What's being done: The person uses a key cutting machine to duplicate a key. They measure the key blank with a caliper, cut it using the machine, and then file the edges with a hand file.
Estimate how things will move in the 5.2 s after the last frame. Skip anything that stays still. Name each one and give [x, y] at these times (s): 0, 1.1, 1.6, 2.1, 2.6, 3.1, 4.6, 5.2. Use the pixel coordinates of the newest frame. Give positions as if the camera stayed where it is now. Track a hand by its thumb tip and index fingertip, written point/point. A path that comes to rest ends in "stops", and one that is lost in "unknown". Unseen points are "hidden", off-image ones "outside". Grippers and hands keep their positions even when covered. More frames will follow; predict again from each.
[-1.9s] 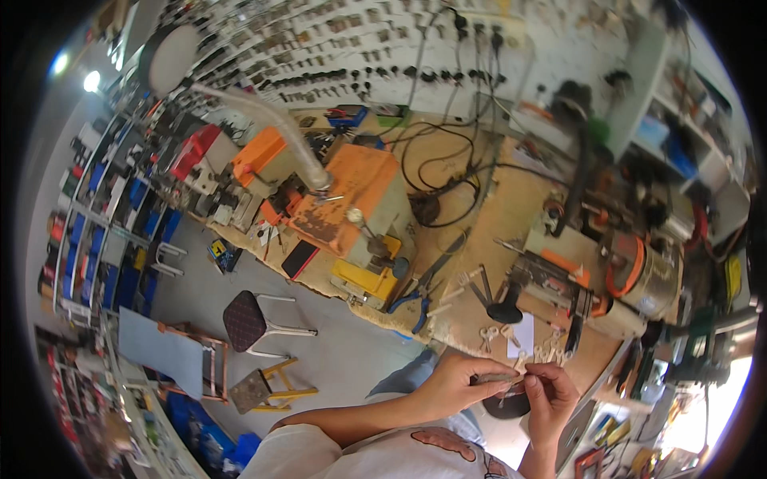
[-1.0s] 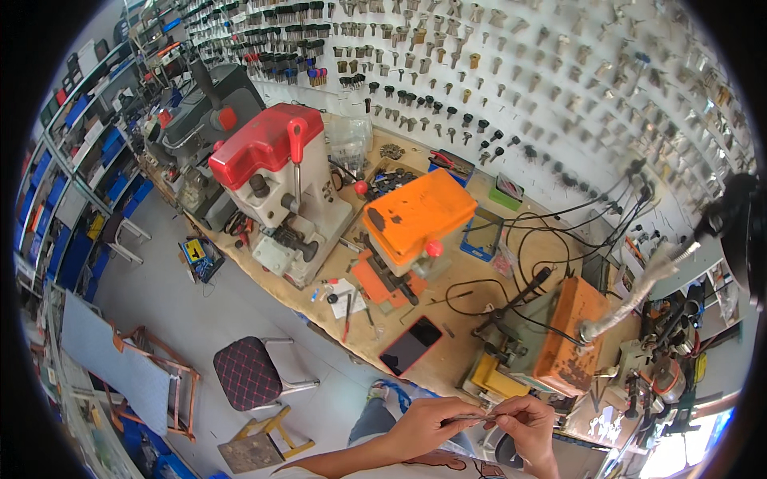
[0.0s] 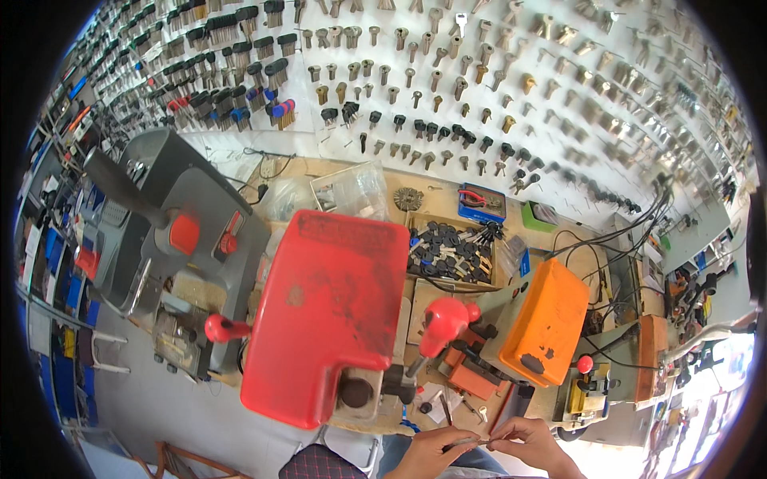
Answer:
key bunch with blue strap: [465, 442] [444, 430] [451, 431] [453, 431] [455, 434] [456, 442] [458, 435] [491, 462]
left hand: [472, 445]/[474, 437] [452, 428]/[453, 421] [455, 432]/[457, 424] [458, 432]/[459, 422] [459, 436]/[461, 426] [462, 446]/[465, 436] [466, 437]/[465, 428] [500, 465]/[502, 455]
right hand: [493, 444]/[493, 440] [474, 433]/[474, 433] [478, 435]/[478, 435] [480, 430]/[480, 432] [480, 437]/[481, 438] [483, 447]/[484, 446] [484, 437]/[482, 439] [516, 464]/[517, 463]

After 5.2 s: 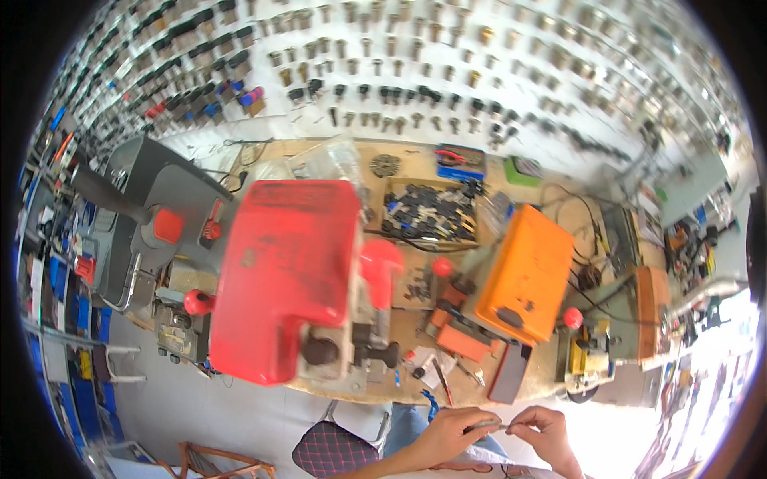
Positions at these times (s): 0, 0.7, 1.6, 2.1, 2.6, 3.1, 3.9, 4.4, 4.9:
key bunch with blue strap: [484, 426] [635, 443] [653, 389] [653, 385] [658, 382] [681, 318] [674, 313] stops
silver round-head key blank: hidden [652, 472] [671, 341] stops
left hand: [494, 430]/[496, 418] [638, 447]/[640, 443] [658, 388]/[655, 389] [658, 386]/[656, 383] [661, 383]/[659, 380] [681, 322]/[679, 316] [673, 313]/[676, 310] stops
right hand: [513, 428]/[514, 427] outside [673, 344]/[670, 345] [666, 375]/[662, 373] [668, 373]/[665, 373] [691, 341]/[692, 333] [675, 345]/[679, 331] stops

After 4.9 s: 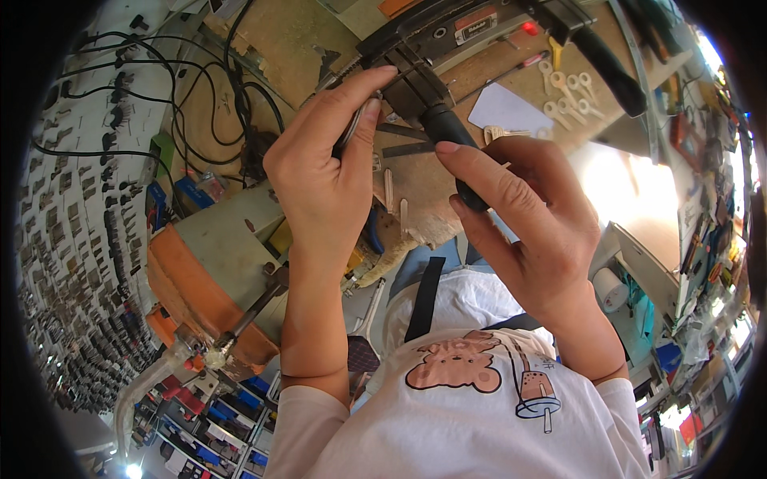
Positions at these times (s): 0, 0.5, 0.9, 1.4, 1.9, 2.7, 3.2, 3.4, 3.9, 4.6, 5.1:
key bunch with blue strap: [352, 126] [355, 123] [359, 117] [356, 105] [357, 105] [347, 132] [356, 150] stops
silver round-head key blank: [483, 175] [483, 175] [483, 175] [483, 175] [483, 175] [483, 175] [483, 175] [483, 173] [471, 172] [509, 11] [510, 13]
black T-shaped clamp knob: [473, 177] [483, 172] [477, 181] [481, 172] [475, 179] [458, 194] stops
black T-shaped clamp knob: [623, 87] [623, 87] [623, 87] [623, 87] [623, 87] [623, 87] [623, 87] [623, 87] [623, 87] [623, 91] [645, 80]
left hand: [372, 107]/[379, 76] [375, 105]/[382, 77] [375, 103]/[370, 82] [375, 96]/[367, 95] [374, 98]/[368, 96] [346, 141]/[323, 106] [460, 202]/[451, 188] [474, 179]/[461, 163] [466, 175]/[456, 169] [507, 13]/outside [500, 19]/outside
right hand: [470, 200]/[458, 153] [469, 194]/[473, 136] [510, 160]/[472, 135] [452, 173]/[438, 194] [515, 141]/[449, 201] [573, 210]/[547, 207] [537, 182]/[536, 170] [537, 180]/[535, 167] [572, 166]/[568, 154] [620, 101]/[591, 85] [614, 121]/[597, 70]

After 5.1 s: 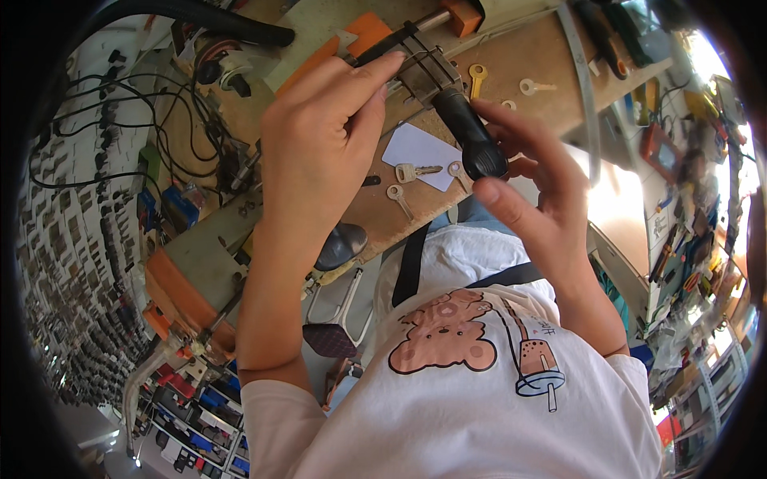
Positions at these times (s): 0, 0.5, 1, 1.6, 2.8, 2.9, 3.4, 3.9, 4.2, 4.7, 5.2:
silver round-head key blank: [401, 66] [408, 63] [410, 60] [401, 58] [401, 58] [401, 58] [401, 58] [401, 58] [401, 58] [401, 58] [401, 19]
black T-shaped clamp knob: [340, 245] [340, 245] [340, 245] [340, 245] [287, 220] [275, 217] [277, 190] [269, 165] [257, 152] [257, 116] [236, 144]
black T-shaped clamp knob: [482, 156] [484, 158] [489, 151] [471, 158] [424, 27] stops
dark metal key machine carriage: [351, 103] [351, 103] [351, 103] [351, 103] [334, 83] [384, 104] [403, 90] [421, 88] [435, 91] [461, 67] [379, 66]
left hand: [374, 87]/[392, 56] [382, 83]/[406, 51] [381, 85]/[396, 60] [219, 165]/[222, 140] [222, 244]/[209, 205] [219, 238]/[204, 201] [215, 226]/[202, 181] [223, 180]/[202, 146] [201, 175]/[193, 134] [306, 158]/[140, 148] outside
right hand: [471, 184]/[475, 123] [470, 194]/[458, 140] [480, 154]/[485, 115] [523, 128]/[482, 110] [655, 4]/outside unknown

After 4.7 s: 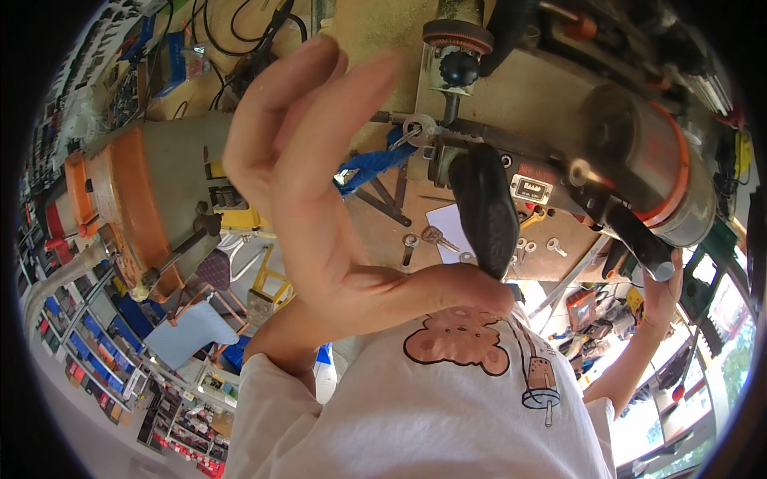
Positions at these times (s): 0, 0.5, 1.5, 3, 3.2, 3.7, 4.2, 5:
key bunch with blue strap: [383, 156] [383, 156] [383, 156] [383, 156] [383, 156] [383, 156] [383, 156] [407, 145]
silver round-head key blank: [581, 172] [599, 176] [570, 172] [568, 176] [567, 176] [580, 174] stops
black T-shaped clamp knob: [487, 213] [439, 205] stops
black T-shaped clamp knob: [647, 249] [647, 249] [594, 294] [587, 317] [593, 309] [602, 292] [592, 276] [648, 271]
left hand: [493, 297]/[326, 56] [599, 156]/[577, 126] [571, 184]/[549, 189] [566, 191]/[554, 187] [555, 186]/[545, 180] [589, 172]/[576, 152] [595, 95]/[576, 87] [398, 133]/[388, 118]
right hand: [682, 254]/[670, 230] [639, 308]/[701, 257] [597, 283]/[680, 244] [568, 321]/[682, 238] [568, 315]/[680, 231] [575, 305]/[666, 235] [582, 311]/[663, 251] [633, 290]/[685, 251]

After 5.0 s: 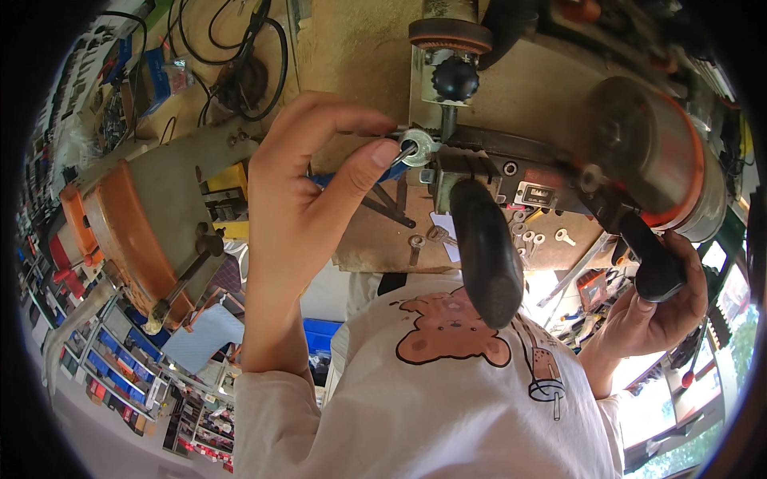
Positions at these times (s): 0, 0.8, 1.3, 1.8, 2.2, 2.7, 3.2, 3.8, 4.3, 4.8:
key bunch with blue strap: [401, 156] [383, 168] [412, 144] [420, 150] [421, 156] [420, 157] [410, 160] [394, 163] stops
black T-shaped clamp knob: [489, 261] [489, 261] [530, 248] [528, 275] [520, 293] [510, 305] [511, 283] [469, 255] [449, 262] [482, 264]
dark metal key machine carriage: [537, 192] [526, 191] [534, 171] [534, 171] [534, 171] [534, 171] [534, 171] [534, 171] [521, 191] [533, 191]
left hand: [389, 149]/[378, 132] [412, 145]/[400, 152] [439, 149]/[431, 165] [434, 154]/[426, 164] [430, 157]/[426, 165] [432, 158]/[428, 169] [428, 165]/[411, 164] [354, 201]/[330, 132] [450, 360]/[393, 181] [459, 383]/[248, 109]
right hand: [640, 300]/[695, 257] [637, 338]/[700, 296] [453, 263]/[503, 186] [489, 276]/[528, 194] [453, 310]/[553, 229] [445, 335]/[546, 253] [472, 289]/[558, 235] [744, 281]/[745, 266] [676, 245]/[670, 226] [683, 247]/[677, 220]

